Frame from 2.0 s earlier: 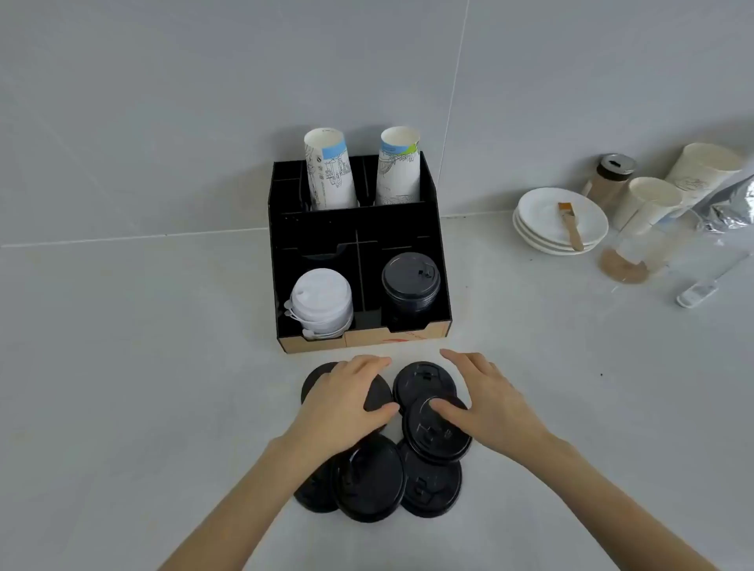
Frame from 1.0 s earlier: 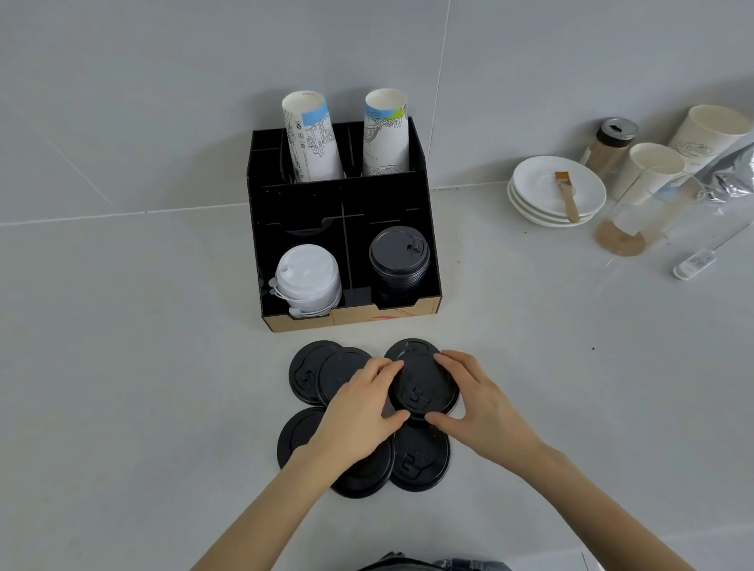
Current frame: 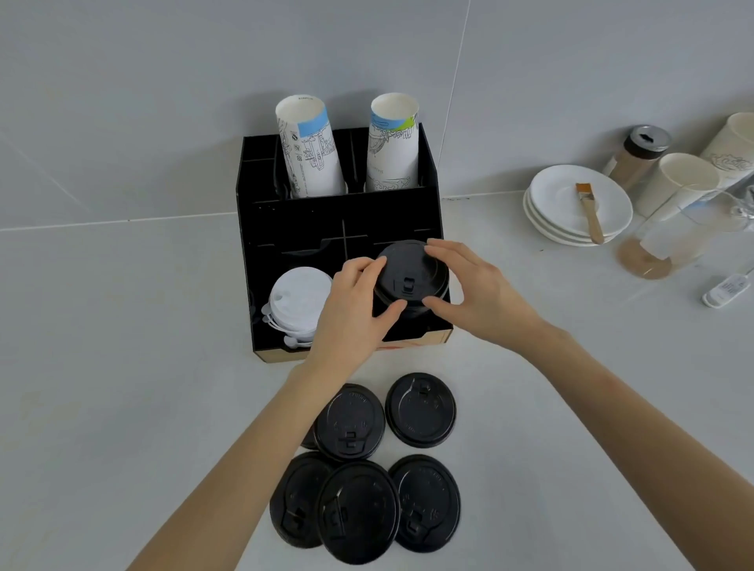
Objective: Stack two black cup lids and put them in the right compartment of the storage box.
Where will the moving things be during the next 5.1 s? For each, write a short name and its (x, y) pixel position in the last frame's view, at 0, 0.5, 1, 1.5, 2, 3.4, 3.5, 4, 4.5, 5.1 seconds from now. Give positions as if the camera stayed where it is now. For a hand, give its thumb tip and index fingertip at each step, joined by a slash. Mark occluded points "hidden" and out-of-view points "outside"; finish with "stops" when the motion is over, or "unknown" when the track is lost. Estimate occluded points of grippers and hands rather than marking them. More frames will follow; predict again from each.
black cup lid: (421, 409) (421, 409) (421, 409) (421, 409) (421, 409) (423, 406) (422, 401) (416, 349) (414, 282) (408, 271)
left hand: (402, 297)/(381, 250) (411, 296)/(386, 231) (422, 279)/(384, 233) (409, 292)/(376, 253) (411, 302)/(379, 261) (421, 426)/(399, 363) (427, 424)/(403, 353) (415, 381)/(395, 311) (402, 309)/(387, 253) (396, 294)/(390, 241)
right hand: (426, 295)/(426, 244) (434, 282)/(412, 234) (435, 273)/(425, 233) (443, 273)/(416, 246) (442, 280)/(416, 248) (438, 425)/(437, 370) (433, 424)/(436, 369) (436, 378)/(441, 329) (424, 313)/(437, 282) (418, 302)/(423, 279)

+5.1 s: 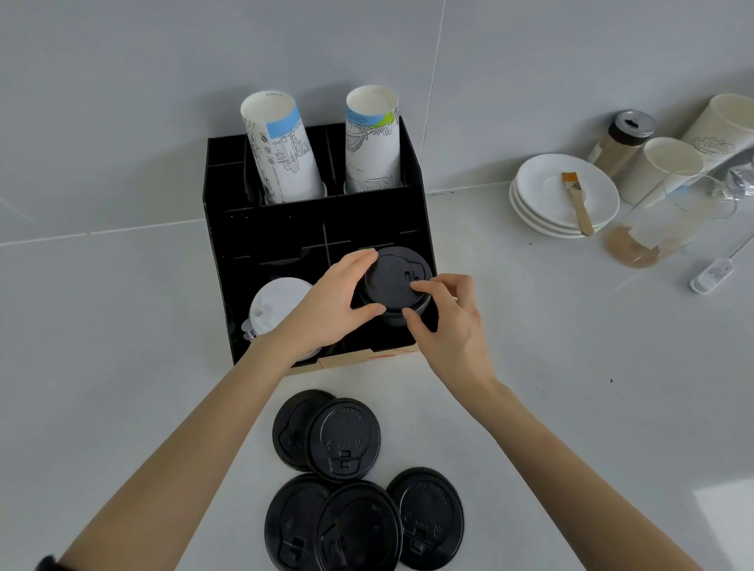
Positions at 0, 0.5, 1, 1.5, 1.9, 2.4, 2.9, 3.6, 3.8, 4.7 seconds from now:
black cup lid: (343, 439) (343, 439) (343, 439) (343, 439) (339, 445) (338, 444) (342, 421) (389, 323) (394, 288) (400, 279)
left hand: (385, 302)/(376, 246) (389, 303)/(380, 246) (350, 348)/(352, 301) (312, 437)/(316, 389) (316, 455)/(313, 399) (346, 471)/(321, 389) (354, 451)/(326, 380) (387, 345)/(357, 286) (394, 316)/(362, 262) (398, 304)/(368, 255)
right hand: (409, 310)/(412, 285) (413, 311)/(417, 285) (405, 358)/(400, 329) (376, 429)/(374, 399) (356, 434)/(359, 403) (340, 449)/(340, 391) (357, 444)/(360, 383) (410, 340)/(408, 289) (417, 309)/(412, 267) (421, 297)/(415, 255)

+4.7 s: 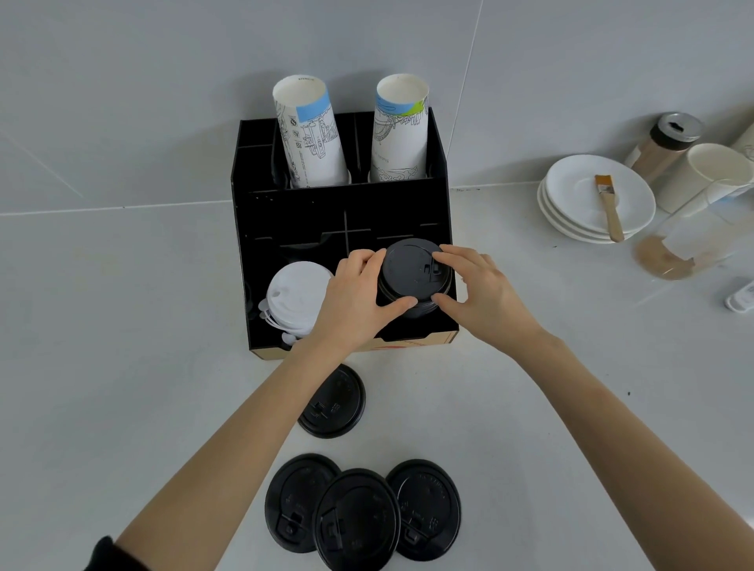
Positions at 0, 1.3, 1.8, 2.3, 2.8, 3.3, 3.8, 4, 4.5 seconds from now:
black cup lid: (356, 520) (356, 520) (356, 520) (354, 513) (355, 465) (373, 436) (402, 405) (407, 387) (415, 335)
left hand: (412, 296)/(386, 245) (360, 372)/(343, 322) (346, 503)/(334, 429) (345, 501)/(344, 448) (335, 449)/(330, 405) (354, 431)/(337, 386) (381, 435)/(370, 379) (387, 411)/(370, 356) (418, 362)/(381, 296)
right hand: (436, 291)/(434, 248) (417, 365)/(411, 315) (378, 520)/(369, 437) (369, 541)/(360, 459) (381, 483)/(375, 432) (406, 430)/(405, 403) (438, 381)/(424, 367) (439, 367)/(429, 345) (442, 316)/(435, 280)

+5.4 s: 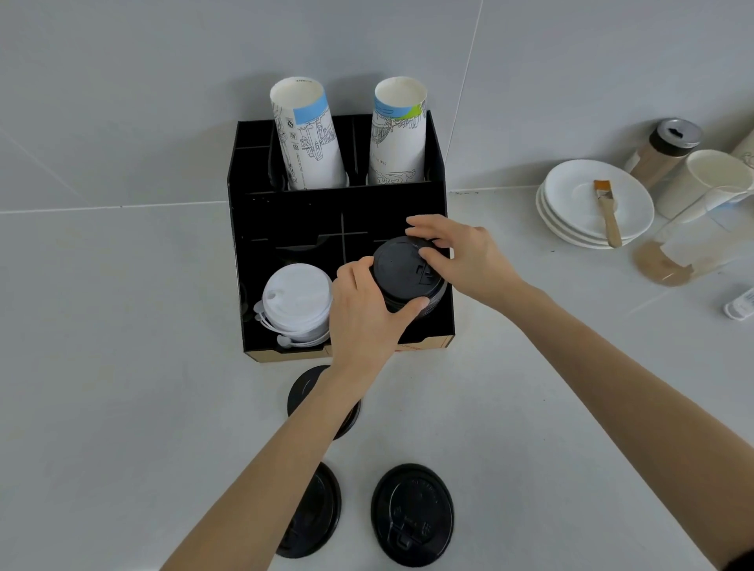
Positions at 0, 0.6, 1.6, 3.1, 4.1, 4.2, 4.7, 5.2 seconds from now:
black cup lid: (412, 514) (412, 514) (412, 514) (390, 468) (396, 426) (397, 408) (404, 329) (412, 264)
left hand: (423, 297)/(372, 260) (424, 297)/(373, 258) (390, 500)/(395, 433) (401, 499)/(380, 418) (389, 448)/(373, 376) (392, 435)/(374, 362) (399, 350)/(374, 278) (410, 288)/(382, 229)
right hand: (426, 248)/(410, 217) (433, 251)/(419, 238) (454, 460)/(439, 431) (402, 501)/(403, 444) (419, 451)/(410, 397) (420, 436)/(412, 380) (428, 350)/(418, 294) (435, 289)/(430, 237)

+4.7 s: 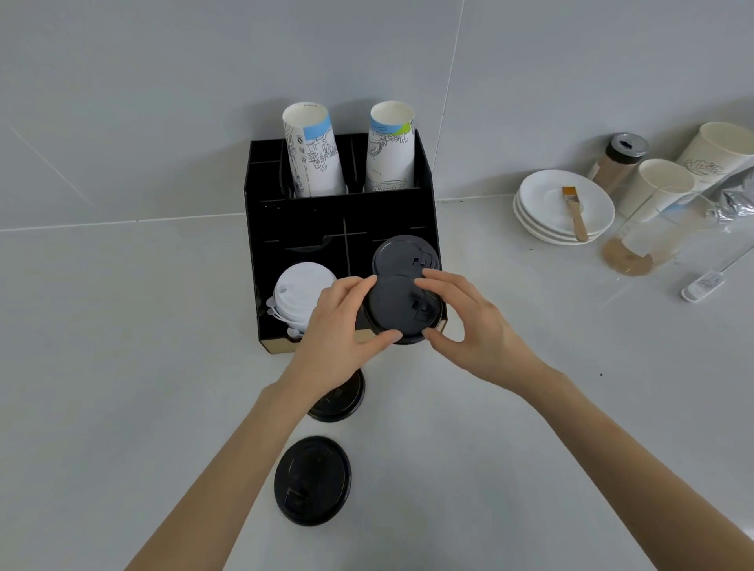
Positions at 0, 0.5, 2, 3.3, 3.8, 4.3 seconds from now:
black cup lid: (403, 308) (408, 255) (403, 263) stops
black cup lid: (312, 480) (312, 480) (312, 480) (311, 478) (320, 436) (376, 391)
left hand: (400, 326)/(376, 266) (407, 276)/(381, 228) (349, 339)/(336, 297) (311, 491)/(296, 429) (306, 441)/(298, 402) (360, 419)/(352, 370)
right hand: (424, 325)/(414, 277) (428, 277)/(422, 233) (383, 342)/(373, 296) (329, 493)/(310, 436) (351, 441)/(337, 400) (406, 376)/(384, 354)

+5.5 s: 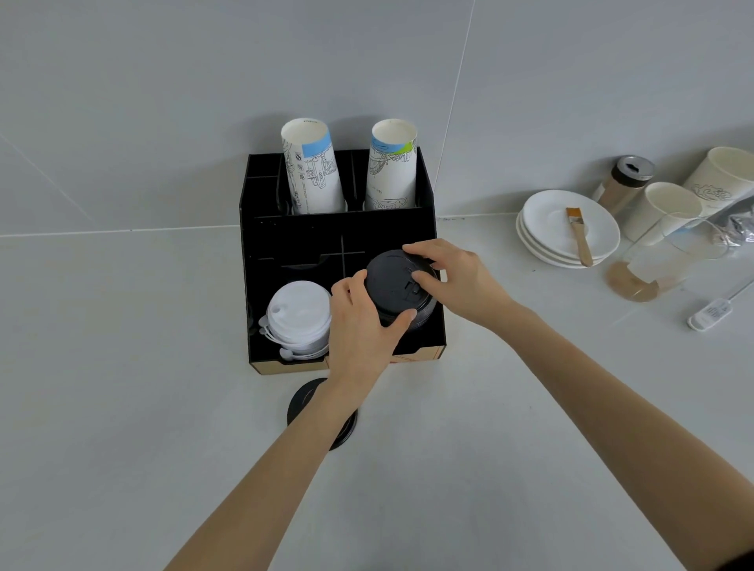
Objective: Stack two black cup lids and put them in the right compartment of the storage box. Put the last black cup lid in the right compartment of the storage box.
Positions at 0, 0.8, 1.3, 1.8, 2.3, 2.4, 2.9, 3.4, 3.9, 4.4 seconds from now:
black cup lid: (322, 413) (322, 413) (322, 413) (322, 413) (320, 415) (321, 414) (334, 431) (342, 428) (356, 388) (396, 317)
left hand: (410, 309)/(367, 268) (414, 306)/(373, 264) (370, 315)/(337, 275) (300, 390)/(285, 353) (309, 429)/(291, 380) (311, 429)/(292, 381) (324, 455)/(304, 394) (336, 453)/(319, 398) (361, 417)/(330, 352) (407, 344)/(362, 287)
right hand: (416, 271)/(405, 246) (425, 270)/(416, 250) (409, 283)/(396, 262) (351, 377)/(337, 345) (345, 419)/(345, 384) (345, 422)/(345, 385) (344, 426)/(342, 387) (360, 429)/(360, 393) (384, 384)/(377, 347) (431, 306)/(415, 273)

